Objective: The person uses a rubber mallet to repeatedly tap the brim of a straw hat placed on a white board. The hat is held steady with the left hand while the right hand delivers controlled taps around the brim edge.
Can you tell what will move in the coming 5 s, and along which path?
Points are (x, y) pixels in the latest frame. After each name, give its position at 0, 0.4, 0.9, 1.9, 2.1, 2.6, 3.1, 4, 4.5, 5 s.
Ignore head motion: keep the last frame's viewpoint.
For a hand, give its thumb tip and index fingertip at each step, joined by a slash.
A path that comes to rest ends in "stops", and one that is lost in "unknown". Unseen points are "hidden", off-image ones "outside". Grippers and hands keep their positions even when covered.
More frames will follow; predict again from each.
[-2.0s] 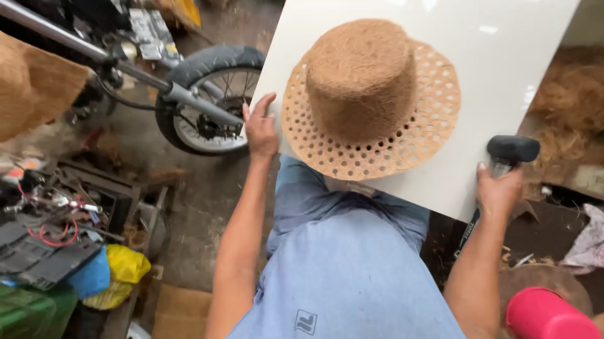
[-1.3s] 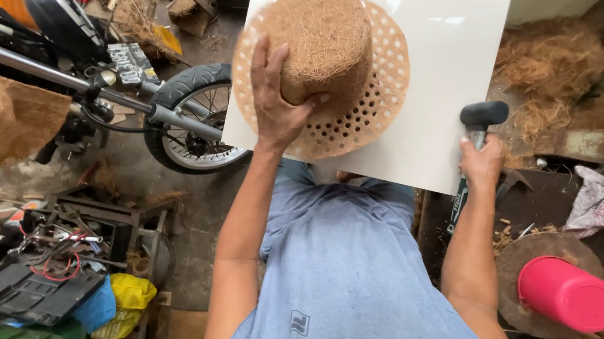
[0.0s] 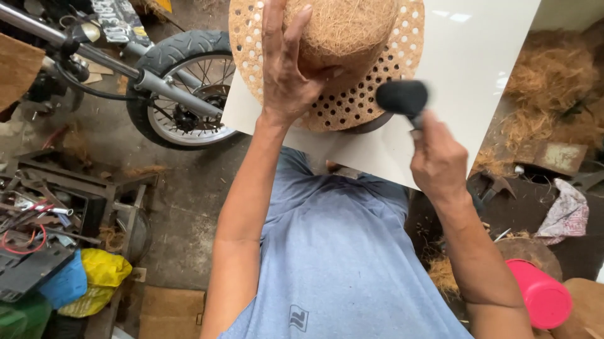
black rubber mallet: (410, 109) (396, 118) (392, 114) (374, 118) (396, 120) (383, 121) (373, 98) (384, 113) (412, 100) (387, 100)
left hand: (344, 60)/(302, 13) (263, 106)/(242, 101) (306, 96)/(288, 79) (308, 98)/(302, 88) (304, 96)/(292, 82) (319, 102)/(296, 83) (307, 93)/(285, 77) (322, 106)/(299, 88) (309, 103)/(270, 75) (307, 99)/(275, 72)
right hand: (420, 129)/(417, 116) (400, 139)/(405, 118) (402, 142)/(405, 115) (389, 145)/(384, 123) (405, 150)/(403, 127) (393, 154)/(392, 127) (392, 124)/(383, 99) (396, 143)/(393, 116) (418, 135)/(420, 106) (400, 135)/(396, 107)

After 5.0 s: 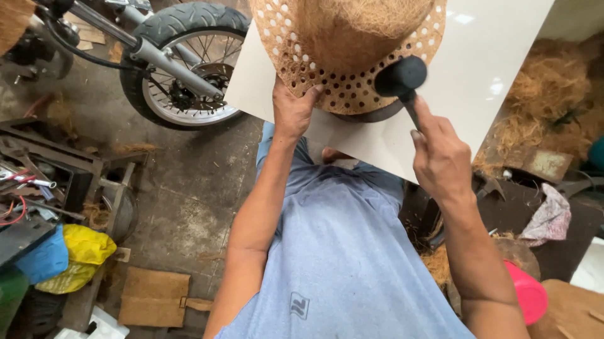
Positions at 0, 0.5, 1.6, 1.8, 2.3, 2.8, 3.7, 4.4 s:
straw hat with perforated brim: (348, 30) (351, 33) (353, 41) (350, 41) (355, 38) (351, 39) (354, 44) (350, 48)
black rubber mallet: (407, 92) (406, 111) (402, 100) (421, 112) (406, 117) (419, 109) (402, 126) (404, 105)
left hand: (320, 86)/(288, 54) (319, 86)/(295, 56) (325, 94)/(284, 61) (321, 95)/(285, 63) (327, 92)/(305, 67) (320, 96)/(305, 73) (324, 96)/(304, 71) (324, 105)/(292, 74)
right hand: (417, 129)/(416, 100) (417, 147)/(413, 121) (413, 137)/(410, 112) (426, 149)/(432, 121) (414, 152)/(414, 127) (426, 148)/(433, 118) (412, 157)/(411, 133) (413, 140)/(411, 114)

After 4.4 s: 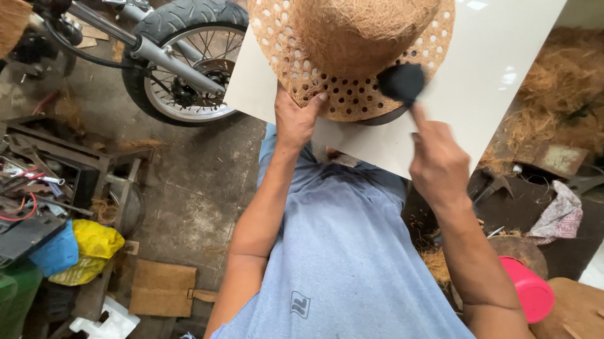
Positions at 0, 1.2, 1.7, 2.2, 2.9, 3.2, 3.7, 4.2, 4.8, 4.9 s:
black rubber mallet: (408, 96) (405, 121) (405, 95) (426, 115) (444, 102) (406, 96) (414, 114) (445, 97) (448, 104) (424, 114)
left hand: (325, 97)/(291, 65) (342, 92)/(315, 65) (324, 90)/(290, 58) (325, 84)/(299, 62) (325, 91)/(302, 63) (325, 92)/(304, 65) (328, 91)/(305, 62) (326, 87)/(303, 64) (322, 88)/(303, 58) (321, 91)/(298, 61)
right hand: (417, 133)/(415, 106) (414, 155)/(414, 128) (414, 130)/(412, 103) (438, 147)/(439, 124) (448, 143)/(457, 112) (419, 134)/(417, 107) (423, 148)/(425, 122) (455, 133)/(463, 112) (447, 141)/(458, 114) (432, 149)/(432, 124)

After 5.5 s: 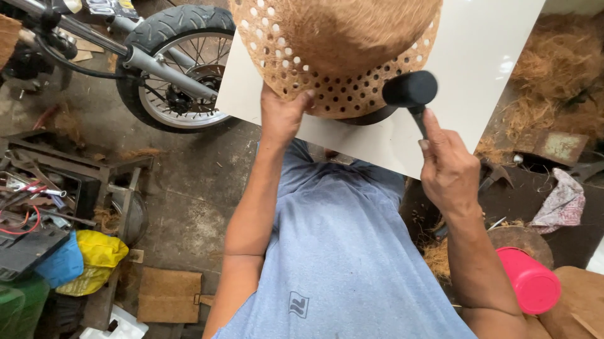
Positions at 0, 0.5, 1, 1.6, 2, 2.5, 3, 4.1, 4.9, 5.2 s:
black rubber mallet: (414, 105) (405, 88) (419, 105) (404, 111) (413, 87) (405, 83) (407, 104) (415, 83) (400, 111) (397, 110)
left hand: (313, 95)/(291, 70) (309, 92)/(288, 66) (311, 93)/(289, 65) (323, 88)/(295, 65) (304, 89)/(282, 65) (305, 87)/(278, 61) (303, 84)/(282, 62) (308, 86)/(288, 64) (309, 88)/(291, 72) (321, 90)/(296, 67)
right hand: (425, 140)/(427, 110) (417, 123)/(415, 95) (427, 139)/(431, 114) (415, 145)/(416, 115) (422, 124)/(423, 95) (416, 121)/(416, 94) (418, 136)/(418, 110) (421, 120)/(425, 93) (408, 144)/(407, 120) (410, 146)/(410, 119)

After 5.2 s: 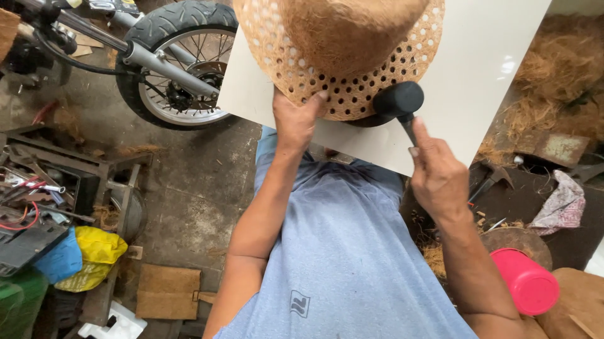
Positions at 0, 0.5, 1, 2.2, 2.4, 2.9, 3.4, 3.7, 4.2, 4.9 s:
straw hat with perforated brim: (341, 35) (347, 39) (348, 38) (351, 37) (352, 39) (352, 38) (349, 42) (353, 38) (351, 37) (348, 41)
black rubber mallet: (403, 112) (422, 93) (401, 115) (410, 109) (409, 119) (412, 118) (414, 97) (419, 109) (412, 117) (436, 104)
left hand: (325, 91)/(300, 67) (317, 93)/(286, 63) (315, 86)/(294, 64) (322, 89)/(281, 57) (318, 87)/(283, 54) (327, 94)/(294, 63) (322, 95)/(277, 61) (326, 84)/(282, 54) (328, 91)/(305, 68) (323, 101)/(298, 69)
right hand: (415, 149)/(416, 122) (428, 131)/(433, 102) (410, 147)/(410, 123) (419, 142)/(421, 118) (418, 150)/(418, 127) (423, 153)/(426, 125) (419, 133)/(423, 107) (433, 142)/(434, 119) (417, 151)/(420, 125) (436, 143)/(444, 116)

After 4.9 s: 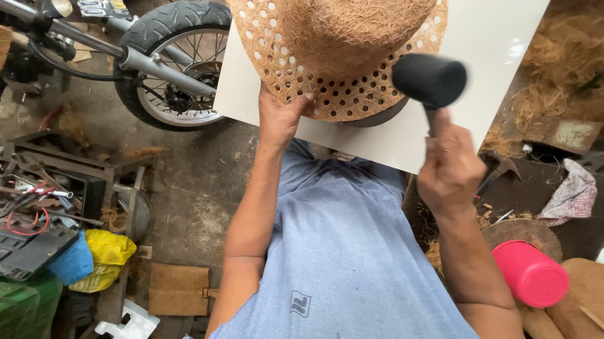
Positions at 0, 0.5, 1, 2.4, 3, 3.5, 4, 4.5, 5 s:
black rubber mallet: (431, 98) (407, 105) (402, 123) (411, 101) (426, 99) (406, 95) (401, 101) (404, 116) (423, 99)
left hand: (315, 98)/(288, 66) (310, 92)/(278, 60) (315, 88)/(292, 66) (317, 86)/(287, 60) (320, 93)/(287, 60) (331, 90)/(303, 64) (315, 93)/(292, 64) (314, 88)/(291, 62) (317, 92)/(283, 63)
right hand: (433, 138)/(439, 110) (417, 141)/(416, 116) (418, 152)/(415, 129) (425, 135)/(426, 110) (431, 137)/(437, 108) (406, 136)/(415, 104) (412, 136)/(413, 110) (411, 151)/(412, 125) (432, 140)/(439, 109)

